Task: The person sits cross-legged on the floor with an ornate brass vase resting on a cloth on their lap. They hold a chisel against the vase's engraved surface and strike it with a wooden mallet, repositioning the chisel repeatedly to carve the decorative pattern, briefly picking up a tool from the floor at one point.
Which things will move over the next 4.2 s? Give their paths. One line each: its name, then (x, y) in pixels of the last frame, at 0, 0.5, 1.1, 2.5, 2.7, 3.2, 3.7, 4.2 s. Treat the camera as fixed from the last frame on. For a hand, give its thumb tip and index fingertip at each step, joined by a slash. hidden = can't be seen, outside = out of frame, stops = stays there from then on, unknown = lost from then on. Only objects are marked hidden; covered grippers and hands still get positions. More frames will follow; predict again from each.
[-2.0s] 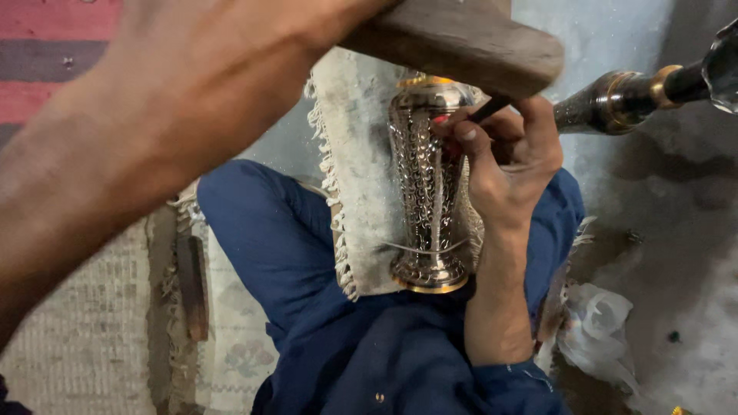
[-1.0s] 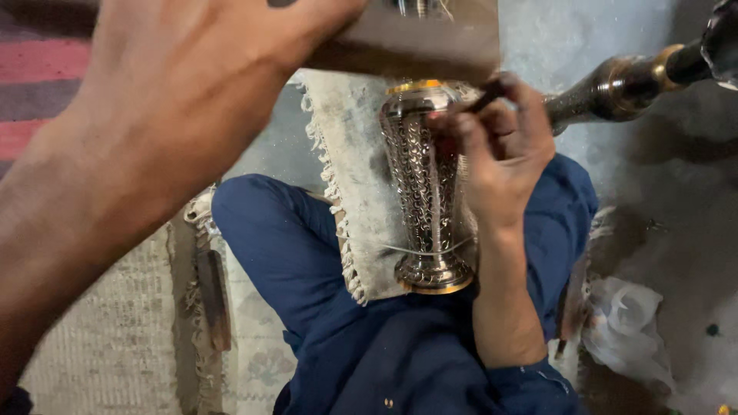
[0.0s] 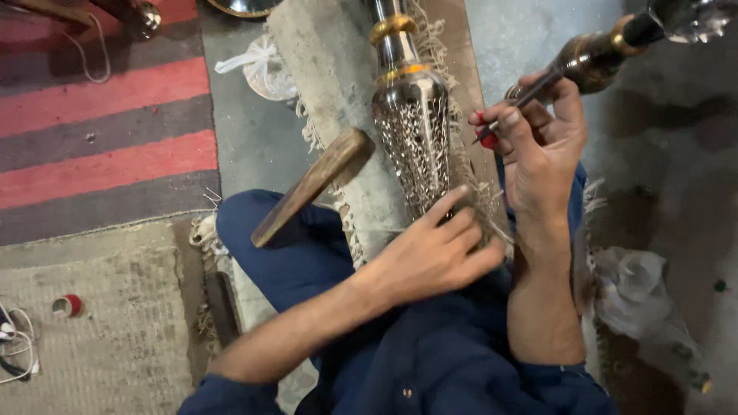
wooden mallet: (314, 184) (314, 184) (309, 93) (306, 50) (311, 48) (338, 44) (291, 36) (346, 44)
dark metal chisel: (519, 104) (461, 87) (457, 93) (461, 93) (462, 92) (452, 94) stops
left hand: (477, 256)/(489, 245) (447, 247)/(453, 240) (302, 164)/(289, 110) (270, 61)/(292, 38) (268, 70)/(285, 42) (283, 64)/(285, 35) (266, 59)/(276, 28) (259, 46)/(290, 28)
right hand: (509, 108)/(528, 87) (447, 101)/(464, 68) (441, 103)/(462, 73) (445, 102)/(470, 72) (445, 102)/(466, 75) (439, 105)/(457, 72) stops

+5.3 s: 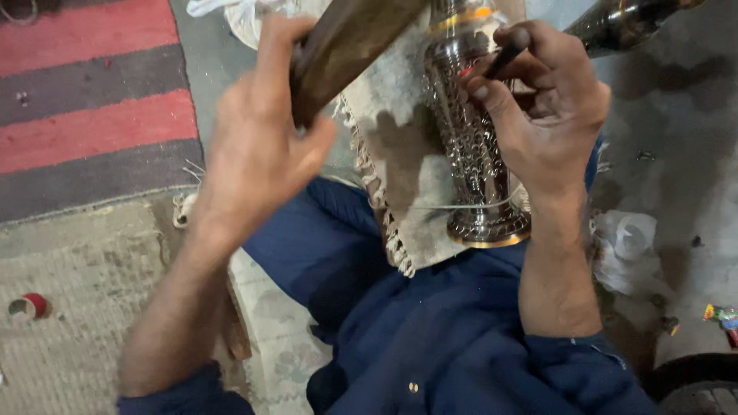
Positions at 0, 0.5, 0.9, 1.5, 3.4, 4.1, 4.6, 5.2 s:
wooden mallet: (334, 58) (368, 42) (356, 48) (342, 44) (309, 28) (339, 154) (326, 171) (302, 159)
dark metal chisel: (498, 63) (499, 60) (497, 62) (498, 58) (495, 52) (575, 47) (487, 26) (449, 52)
left hand: (322, 109)/(305, 34) (314, 79)/(334, 17) (300, 83)/(323, 19) (299, 71)/(312, 22) (282, 48)/outside (358, 181)/(349, 130) (438, 238)/(483, 206) (317, 198)/(284, 164)
right hand: (487, 73)/(509, 40) (481, 67)/(510, 39) (480, 74)/(510, 39) (487, 71)/(505, 40) (481, 69)/(508, 33) (556, 56)/(574, 27) (486, 56)/(476, 9) (451, 74)/(444, 31)

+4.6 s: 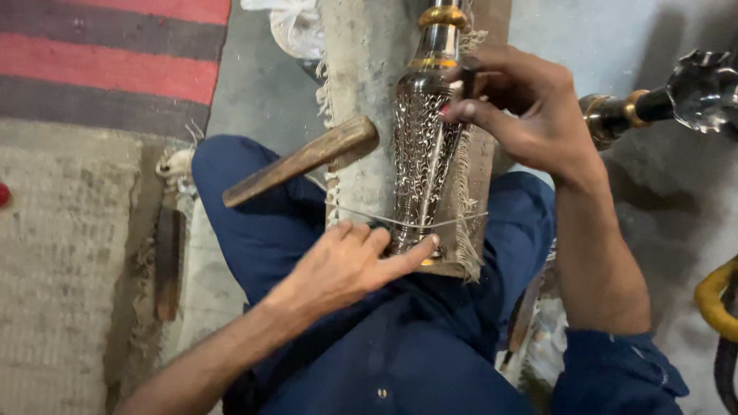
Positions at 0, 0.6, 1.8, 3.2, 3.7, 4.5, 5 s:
wooden mallet: (302, 161) (291, 150) (300, 79) (326, 81) (324, 78) (218, 100) (286, 110)
dark metal chisel: (466, 83) (430, 93) (425, 90) (422, 103) (429, 94) (525, 33) (437, 64)
left hand: (383, 258)/(429, 239) (291, 188)/(274, 149) (275, 125)/(301, 46) (273, 96)/(300, 20) (286, 116)/(314, 27) (282, 154)/(246, 87) (301, 163)/(281, 118)
right hand: (461, 107)/(459, 66) (429, 113)/(428, 74) (416, 115)/(426, 69) (422, 122)/(412, 73) (425, 116)/(421, 66) (497, 53)/(515, 0) (435, 91)/(433, 42)

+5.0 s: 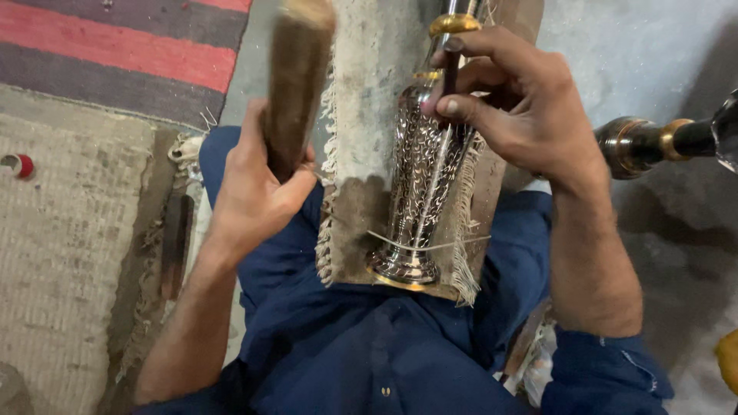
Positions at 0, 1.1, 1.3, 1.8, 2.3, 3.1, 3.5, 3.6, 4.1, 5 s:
wooden mallet: (292, 110) (281, 70) (322, 70) (293, 57) (323, 50) (316, 51) (288, 84) (292, 80) (338, 56) (299, 28)
dark metal chisel: (450, 76) (445, 79) (446, 81) (447, 78) (445, 80) (442, 80) (467, 70) (463, 73) (456, 84) (456, 79)
left hand: (304, 164)/(287, 117) (287, 116)/(262, 31) (284, 101)/(287, 29) (288, 100)/(299, 23) (281, 88)/(301, 4) (278, 90)/(296, 12) (327, 124)/(302, 45) (325, 123)/(292, 41) (293, 87)/outside (275, 75)/outside
right hand: (446, 104)/(448, 52) (433, 105)/(448, 49) (434, 104)/(445, 54) (436, 104)/(445, 51) (438, 104)/(445, 54) (434, 108)/(436, 58) (453, 92)/(464, 49) (454, 97)/(466, 50) (443, 101)/(463, 52) (439, 101)/(456, 58)

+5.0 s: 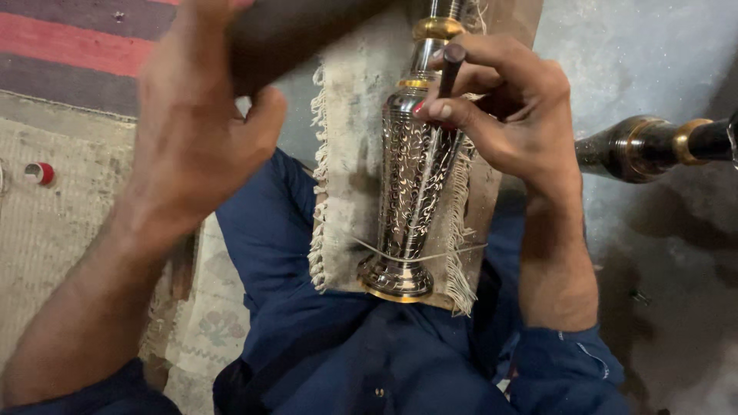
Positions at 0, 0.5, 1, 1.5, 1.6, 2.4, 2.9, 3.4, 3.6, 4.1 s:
wooden mallet: (277, 40) (315, 56) (302, 71) (295, 65) (202, 60) (311, 148) (311, 156) (330, 153) (327, 156) (329, 52)
dark metal chisel: (447, 83) (442, 87) (446, 85) (440, 99) (432, 103) (566, 162) (567, 182) (486, 123) (489, 131) (499, 127)
left hand: (259, 86)/outside (249, 88)/(278, 2) (246, 112)/(274, 35) (247, 94)/(254, 28) (256, 83)/(249, 19) (312, 176)/(318, 122) (447, 303)/(459, 304) (329, 185)/(324, 141) (319, 187)/(318, 149) (296, 61)/(332, 5)
right hand: (431, 105)/(446, 61) (432, 108)/(437, 57) (437, 108)/(443, 54) (432, 118)/(434, 73) (432, 122)/(428, 80) (555, 163)/(576, 144) (554, 179)/(589, 161) (468, 128)/(502, 99) (468, 134)/(504, 116) (476, 127)/(519, 112)

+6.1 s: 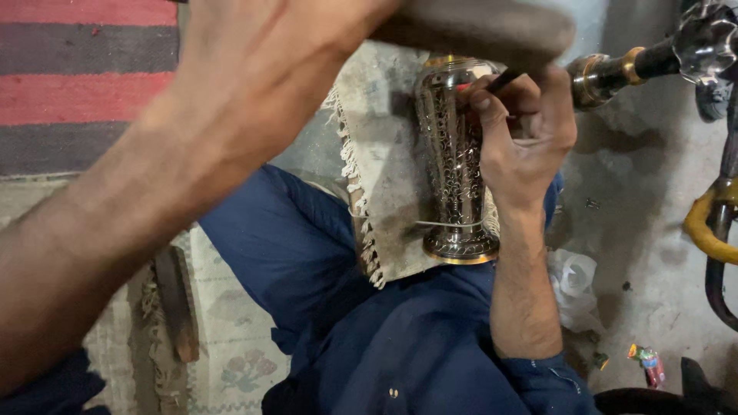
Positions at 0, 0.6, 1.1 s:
wooden mallet: hidden (395, 10) (359, 18)
dark metal chisel: (498, 83) (507, 78) (510, 73)
right hand: (484, 90)/(512, 67) (484, 89)/(527, 57) (503, 79)/(537, 50)

